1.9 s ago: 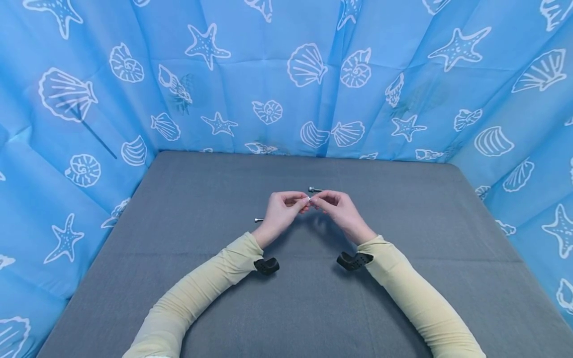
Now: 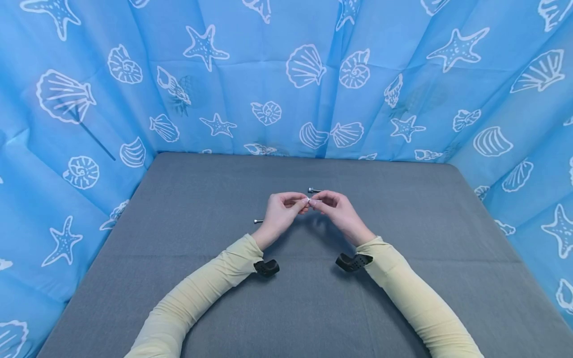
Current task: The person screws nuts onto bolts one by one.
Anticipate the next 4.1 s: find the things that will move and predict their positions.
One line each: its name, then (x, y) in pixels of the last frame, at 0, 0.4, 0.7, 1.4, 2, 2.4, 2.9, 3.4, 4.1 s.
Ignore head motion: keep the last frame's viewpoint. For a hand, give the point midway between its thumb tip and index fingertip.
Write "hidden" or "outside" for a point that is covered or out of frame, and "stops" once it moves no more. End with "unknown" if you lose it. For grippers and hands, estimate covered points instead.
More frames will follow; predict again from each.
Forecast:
right hand: (316, 201) (316, 201) (315, 201) (315, 201) (317, 201) (327, 203) (329, 201) (327, 199) (325, 199)

